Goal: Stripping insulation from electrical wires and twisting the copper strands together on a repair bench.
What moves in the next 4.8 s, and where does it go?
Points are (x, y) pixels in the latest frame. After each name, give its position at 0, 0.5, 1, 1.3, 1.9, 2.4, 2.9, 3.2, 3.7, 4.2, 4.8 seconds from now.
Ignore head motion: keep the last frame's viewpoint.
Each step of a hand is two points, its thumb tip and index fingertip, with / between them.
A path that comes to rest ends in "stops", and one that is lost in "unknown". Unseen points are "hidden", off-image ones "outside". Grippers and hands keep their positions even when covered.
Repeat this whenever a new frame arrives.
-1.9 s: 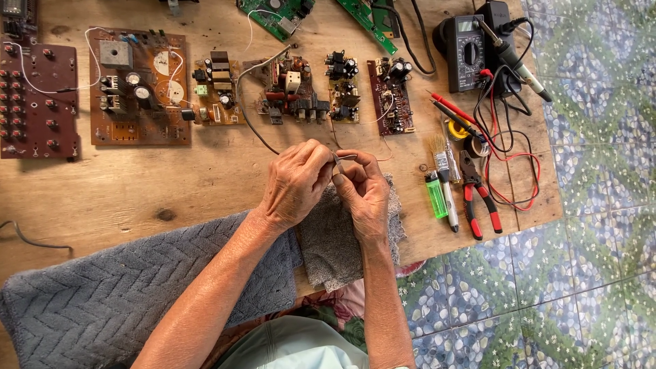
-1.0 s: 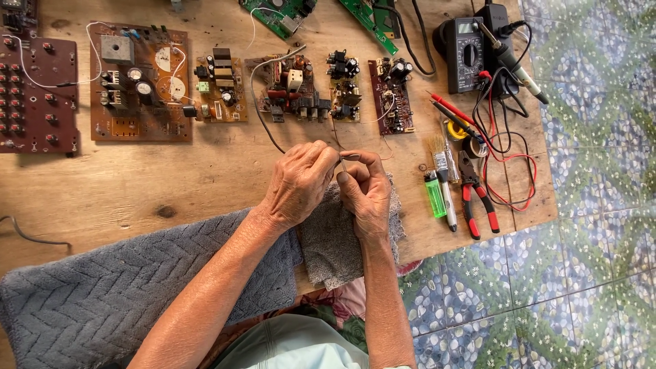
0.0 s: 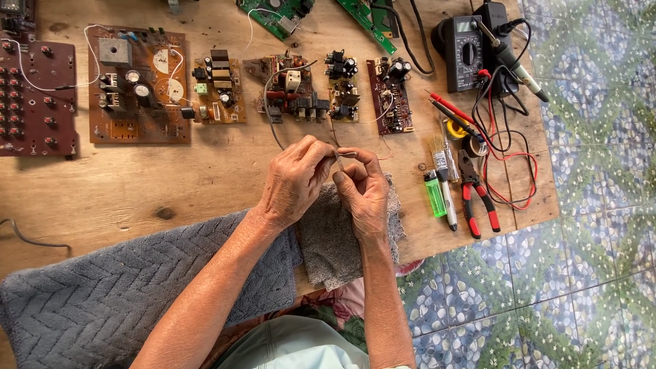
gray insulated wire: (270, 118) (269, 119) (271, 119) (271, 120) (273, 121) (268, 123) (300, 113) (299, 116) (295, 113) (297, 120) (319, 142)
small metal blade: (340, 163) (340, 162) (340, 164) (340, 164) (343, 163) (342, 165) (343, 164) (342, 165) (338, 167) (353, 160) (348, 161)
left hand: (333, 155)/(332, 158) (334, 155)/(333, 158) (336, 158)/(331, 162) (335, 157)/(333, 163) (334, 156)/(333, 164) (334, 157)/(332, 162) (334, 151)/(332, 149) (297, 127)/(295, 121) (302, 130)/(292, 108) (292, 116)/(306, 122) (328, 143)/(334, 137)
right hand: (336, 169)/(343, 150) (335, 168)/(343, 150) (337, 170)/(345, 154) (338, 169)/(345, 155) (339, 169)/(347, 153) (338, 170)/(346, 152) (341, 172)/(347, 155) (340, 171)/(346, 154) (335, 172)/(341, 155) (350, 166)/(356, 148) (345, 167)/(352, 148)

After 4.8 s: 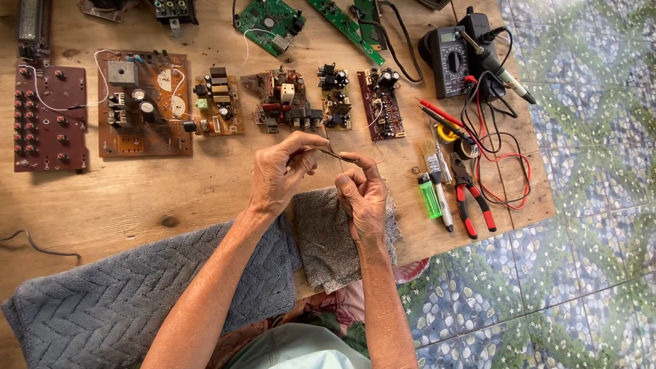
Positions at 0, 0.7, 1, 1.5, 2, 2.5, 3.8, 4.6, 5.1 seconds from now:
gray insulated wire: (313, 149) (309, 176) (308, 177) (297, 205) (295, 210) (294, 213) stops
left hand: (321, 149)/(326, 143) (330, 160)/(329, 161) (330, 157)/(328, 160) (329, 158)/(327, 161) (329, 158)/(328, 162) (329, 158)/(329, 160) (323, 150)/(326, 163) stops

